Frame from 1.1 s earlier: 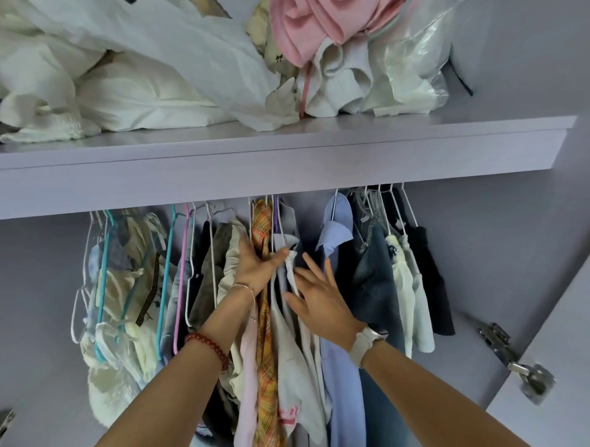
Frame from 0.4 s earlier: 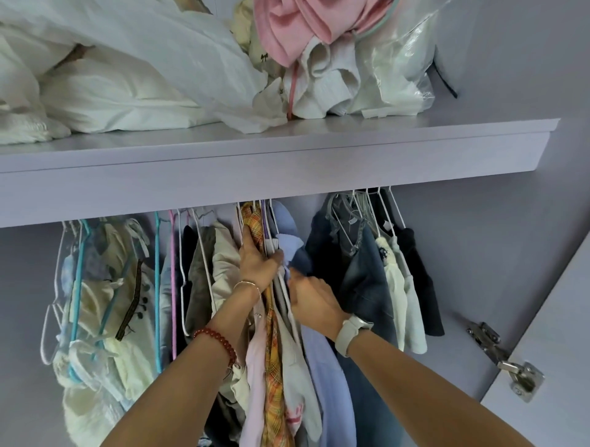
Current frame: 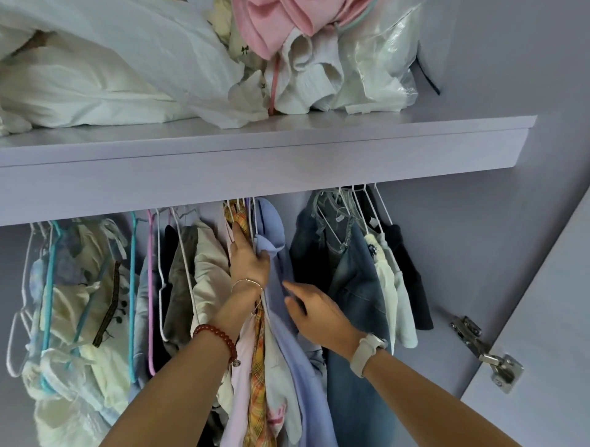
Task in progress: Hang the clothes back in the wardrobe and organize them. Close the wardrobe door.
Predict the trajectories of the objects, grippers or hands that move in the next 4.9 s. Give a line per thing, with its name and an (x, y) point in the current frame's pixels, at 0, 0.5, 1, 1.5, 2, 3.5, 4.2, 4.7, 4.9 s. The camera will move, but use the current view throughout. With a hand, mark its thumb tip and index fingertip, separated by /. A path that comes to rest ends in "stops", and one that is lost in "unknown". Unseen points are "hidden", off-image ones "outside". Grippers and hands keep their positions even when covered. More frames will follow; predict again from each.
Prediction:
bunch of plaid, pink and white clothes on hangers: (260, 336) (268, 338) (262, 335) (259, 341) (241, 413) stops
light blue collared shirt: (293, 341) (301, 338) (297, 330) (297, 333) (312, 408) (312, 408) hidden hidden hidden
bunch of denim, white and black clothes on hangers: (360, 290) (358, 303) (369, 299) (367, 299) (394, 375) (394, 375) hidden hidden hidden
plain pale wardrobe door: (549, 341) (549, 341) (549, 341) (549, 341) (549, 341) hidden outside hidden hidden
left hand: (261, 250)/(232, 219) (291, 263)/(265, 223) (273, 259)/(257, 229) (276, 263)/(259, 237) (323, 439)/(300, 380) unknown
right hand: (286, 294)/(280, 277) (346, 263)/(380, 229) (389, 243)/(405, 229) (389, 256)/(403, 236) (458, 435)/(454, 388) unknown

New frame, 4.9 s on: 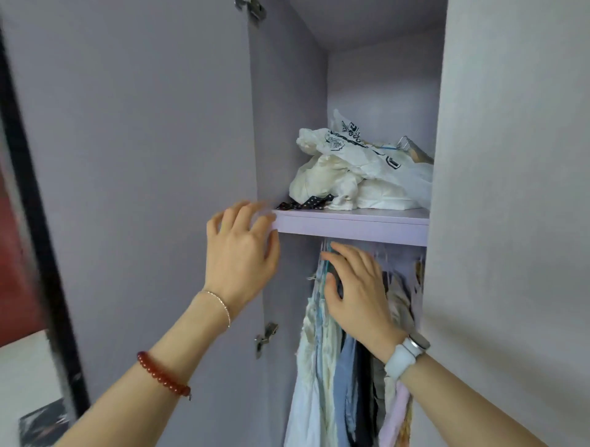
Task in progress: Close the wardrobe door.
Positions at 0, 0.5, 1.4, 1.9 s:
wardrobe door with long black handle: (143, 221) (159, 238) (333, 236) (338, 205)
left hand: (271, 232)/(270, 225) (104, 249)/(19, 206) (413, 249)/(403, 203) (427, 233)/(429, 196)
right hand: (331, 271)/(325, 254) (187, 295)/(179, 277) (418, 303)/(416, 262) (421, 285)/(433, 247)

